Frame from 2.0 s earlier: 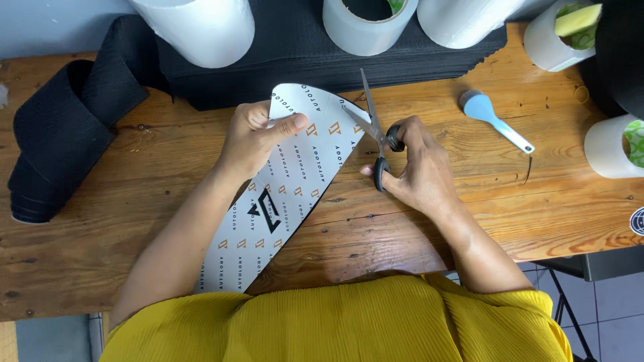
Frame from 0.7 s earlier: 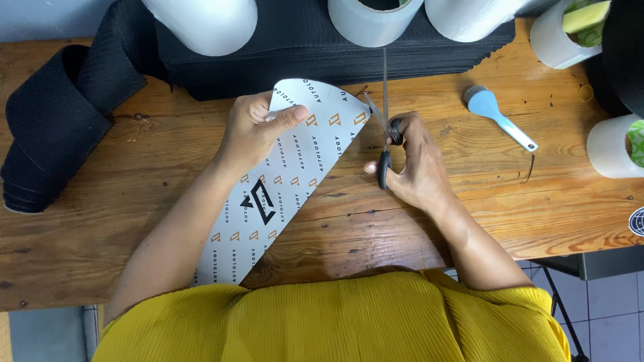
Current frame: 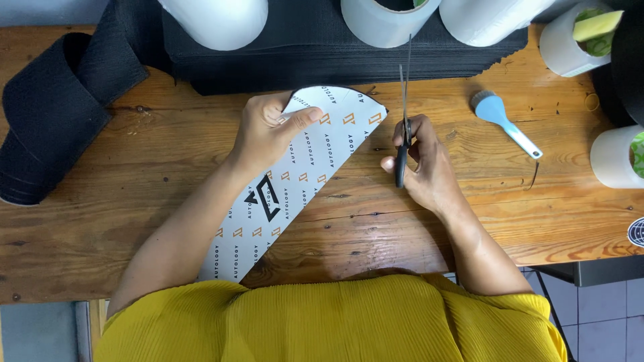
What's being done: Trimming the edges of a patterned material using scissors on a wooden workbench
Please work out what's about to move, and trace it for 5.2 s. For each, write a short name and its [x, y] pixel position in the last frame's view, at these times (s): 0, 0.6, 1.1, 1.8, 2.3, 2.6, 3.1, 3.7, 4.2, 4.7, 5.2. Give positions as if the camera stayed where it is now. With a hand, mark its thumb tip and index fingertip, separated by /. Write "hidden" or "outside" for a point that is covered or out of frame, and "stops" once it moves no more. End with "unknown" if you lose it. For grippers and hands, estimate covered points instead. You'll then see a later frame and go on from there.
black-handled scissors: [404, 123] [401, 121] [425, 104] [446, 132] stops
white patterned sheet with black fabric layer: [270, 198] [265, 198] [254, 198] [214, 171] [253, 202] [243, 156] [232, 161] [185, 157] [236, 156] stops
left hand: [327, 104]/[304, 130] [323, 105]/[335, 101] [315, 112]/[299, 134] [341, 157]/[325, 157] [291, 168]/[281, 149] [238, 144]/[242, 148] [226, 154]/[226, 158] [297, 172]/[285, 134] [346, 144]/[347, 141] [347, 148]/[346, 142] [346, 147]/[343, 150]
right hand: [379, 158]/[399, 141] [379, 154]/[400, 138] [424, 138]/[445, 115] [399, 168]/[409, 131] [376, 148]/[374, 142] [376, 153]/[364, 149] [375, 151]/[366, 142] [371, 149]/[369, 141] [382, 150]/[372, 137] [381, 147]/[368, 139] [378, 145]/[371, 139]

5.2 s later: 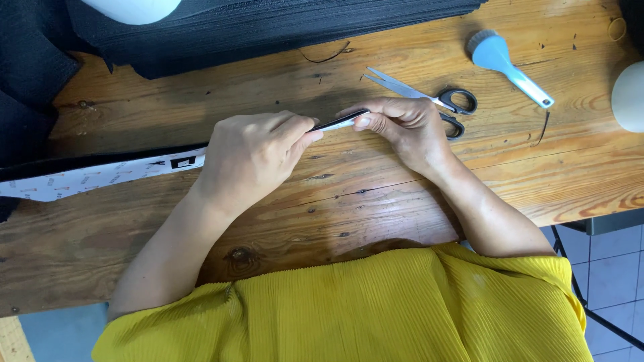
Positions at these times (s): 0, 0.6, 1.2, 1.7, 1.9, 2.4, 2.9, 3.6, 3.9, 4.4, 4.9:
white patterned sheet with black fabric layer: [184, 162] [192, 181] [229, 202] [232, 197] [210, 178] [245, 191] [244, 168] [253, 126] [271, 113] [259, 116] [265, 153]
left hand: [312, 132]/[308, 134] [349, 130]/[317, 139] [308, 95]/[270, 119] [263, 151]/[243, 112] [225, 148]/[200, 139] [218, 187]/[181, 134] [214, 177]/[180, 187] [156, 172]/[136, 170] [124, 164]/[108, 169] [158, 184]/[119, 157] [95, 198]/[105, 186]
right hand: [354, 120]/[346, 114] [358, 127]/[352, 120] [348, 138]/[347, 140] [357, 120]/[355, 114] [363, 123]/[357, 113] [368, 105]/[368, 99] [386, 78]/[392, 87] [429, 54]/[429, 68] [466, 35]/[455, 46] [431, 53]/[432, 68] [412, 118]/[402, 112]

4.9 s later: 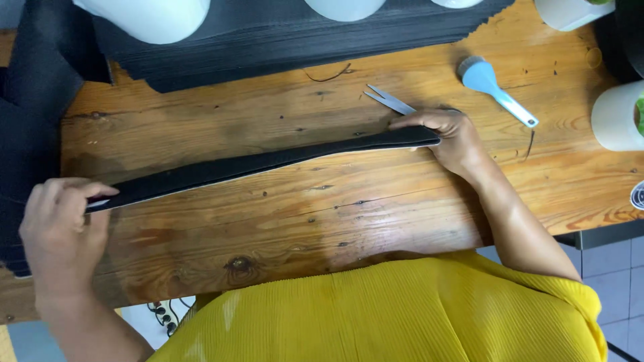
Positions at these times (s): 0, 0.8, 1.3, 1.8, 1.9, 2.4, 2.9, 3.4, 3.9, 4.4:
white patterned sheet with black fabric layer: [264, 164] [260, 146] [266, 157] [245, 166] [249, 161] [241, 152] stops
left hand: [95, 205]/[107, 193] [90, 183]/[80, 176] [91, 172]/[89, 170] [33, 189]/[56, 203] [37, 188]/[60, 202] [39, 188]/[49, 187] [32, 188]/[47, 183] [26, 197]/[38, 195] [32, 185]/[46, 191] [32, 188]/[52, 194]
right hand: [403, 134]/[394, 128] [410, 126]/[402, 115] [420, 129]/[408, 129] [401, 127]/[385, 126] [402, 123]/[389, 125] [401, 125]/[388, 115] [394, 128]/[389, 117] [409, 113]/[399, 109] [401, 115]/[395, 105] [398, 116]/[391, 111]

